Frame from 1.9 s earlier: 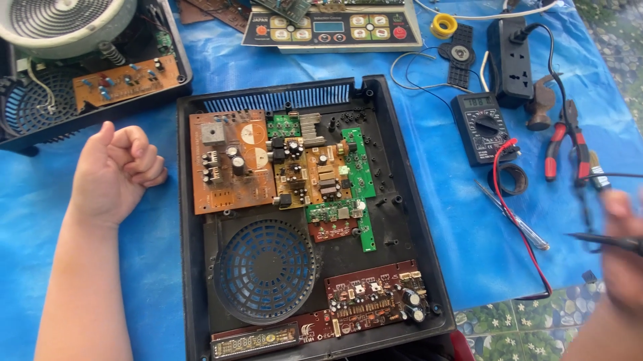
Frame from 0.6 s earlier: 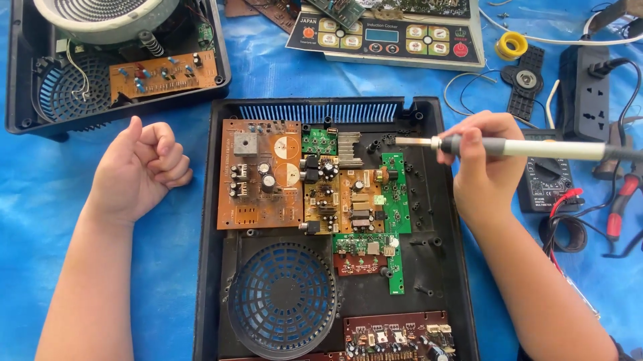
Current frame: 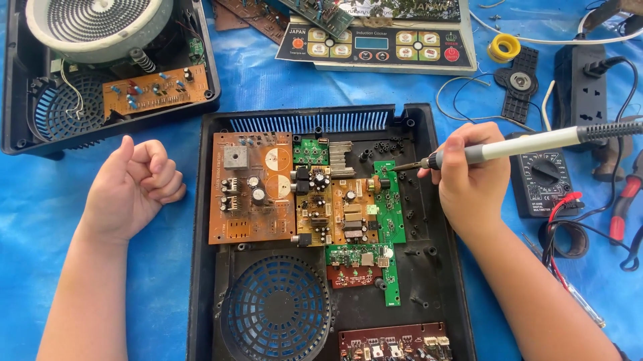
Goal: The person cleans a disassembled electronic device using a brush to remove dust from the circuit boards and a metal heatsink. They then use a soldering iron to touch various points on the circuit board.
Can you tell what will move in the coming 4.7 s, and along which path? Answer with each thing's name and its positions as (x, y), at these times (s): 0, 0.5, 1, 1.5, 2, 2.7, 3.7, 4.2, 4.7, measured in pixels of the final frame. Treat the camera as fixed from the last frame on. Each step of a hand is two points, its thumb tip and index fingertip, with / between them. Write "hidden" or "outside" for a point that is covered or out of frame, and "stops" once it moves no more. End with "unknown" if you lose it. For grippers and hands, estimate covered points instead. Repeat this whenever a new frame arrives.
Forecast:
white and grey soldering iron: (502, 148) (502, 149) (519, 158) (503, 155) (500, 158) (468, 177) (446, 222) (436, 225) (441, 225)
right hand: (452, 135)/(454, 146) (450, 135)/(454, 146) (471, 148)/(476, 159) (454, 154)/(460, 164) (454, 154)/(460, 164) (414, 192)/(417, 198) (384, 240)/(398, 246) (379, 243)/(393, 249) (383, 237)/(398, 244)

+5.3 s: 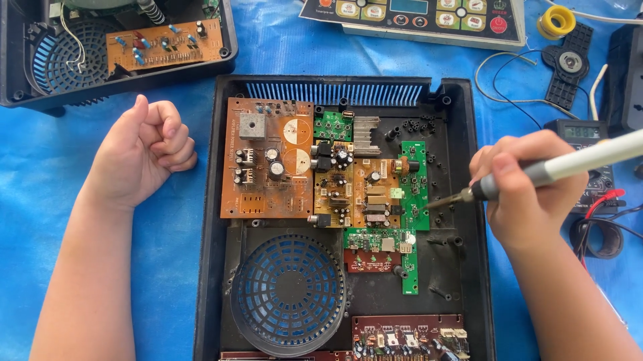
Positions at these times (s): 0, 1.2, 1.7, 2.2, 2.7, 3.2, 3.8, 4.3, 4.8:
white and grey soldering iron: (565, 165) (547, 159) (548, 160) (565, 173) (555, 166) (552, 164) (552, 165) (556, 166) (550, 164)
right hand: (500, 153)/(505, 168) (490, 135)/(498, 141) (491, 135)/(499, 142) (514, 146)/(517, 155) (502, 143)/(508, 152) (500, 143)/(504, 149) (499, 142)/(505, 151) (505, 148)/(510, 150) (499, 146)/(505, 150)

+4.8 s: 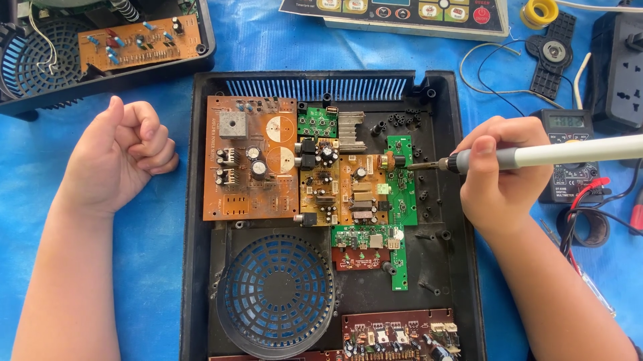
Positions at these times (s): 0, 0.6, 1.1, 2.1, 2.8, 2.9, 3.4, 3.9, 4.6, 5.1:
white and grey soldering iron: (533, 155) (531, 156) (535, 156) (534, 150) (547, 163) (543, 163) (532, 168) (530, 169) (533, 169) (535, 163)
right hand: (482, 138)/(489, 142) (480, 138)/(487, 143) (483, 138)/(491, 143) (485, 132)/(490, 140) (496, 144)/(500, 151) (491, 147)/(496, 151) (476, 150)/(486, 157) (475, 150)/(484, 157) (478, 147)/(486, 154) (481, 148)/(488, 153)

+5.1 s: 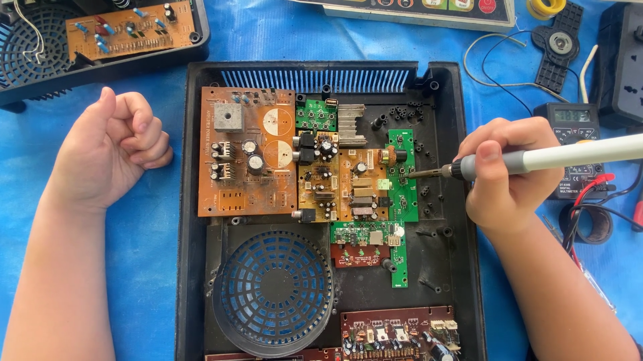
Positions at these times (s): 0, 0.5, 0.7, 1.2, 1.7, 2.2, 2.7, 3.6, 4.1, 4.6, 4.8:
white and grey soldering iron: (543, 158) (541, 154) (540, 153) (544, 153) (545, 167) (540, 167) (540, 168) (552, 155) (559, 154) (560, 142) (557, 140)
right hand: (487, 143)/(493, 148) (486, 139)/(492, 146) (486, 138)/(493, 145) (489, 135)/(497, 146) (489, 148)/(496, 157) (481, 150)/(491, 157) (483, 150)/(490, 157) (499, 134)/(502, 145) (508, 133)/(510, 145) (512, 122)/(507, 129) (509, 118)/(502, 130)

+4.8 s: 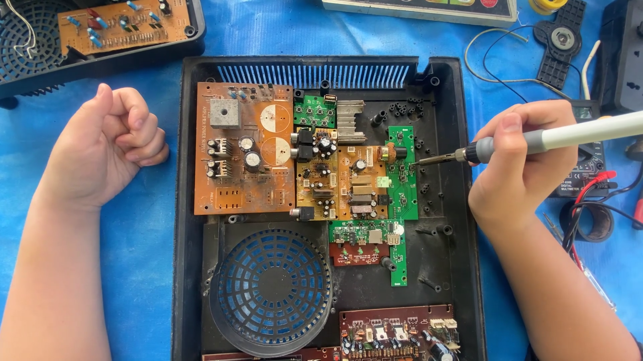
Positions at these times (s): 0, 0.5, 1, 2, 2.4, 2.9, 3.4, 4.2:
white and grey soldering iron: (561, 137) (562, 137) (545, 148) (533, 159) (535, 160) (547, 156) (547, 148) (562, 157)
right hand: (512, 115)/(505, 128) (513, 117)/(508, 127) (488, 130)/(493, 128) (473, 141)/(482, 143) (475, 141)/(484, 143) (489, 136)/(493, 141) (490, 130)/(493, 133) (508, 135)/(511, 136)

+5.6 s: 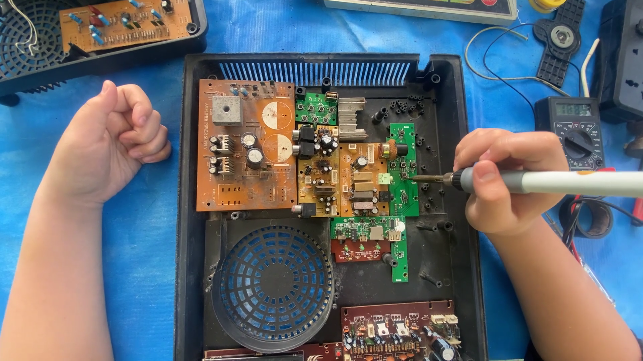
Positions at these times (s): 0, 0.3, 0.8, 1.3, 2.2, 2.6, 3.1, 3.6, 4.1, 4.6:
white and grey soldering iron: (543, 183) (547, 164) (542, 158) (546, 166) (549, 143) (538, 148) (523, 140) (557, 156) (524, 186) (521, 190)
right hand: (483, 162)/(496, 157) (486, 154)/(493, 150) (485, 151)/(490, 148) (486, 163)/(490, 157) (494, 128)/(493, 126) (482, 135)/(480, 130) (468, 128)/(463, 124) (506, 138)/(500, 138) (465, 179)/(458, 161) (458, 177)/(453, 166)

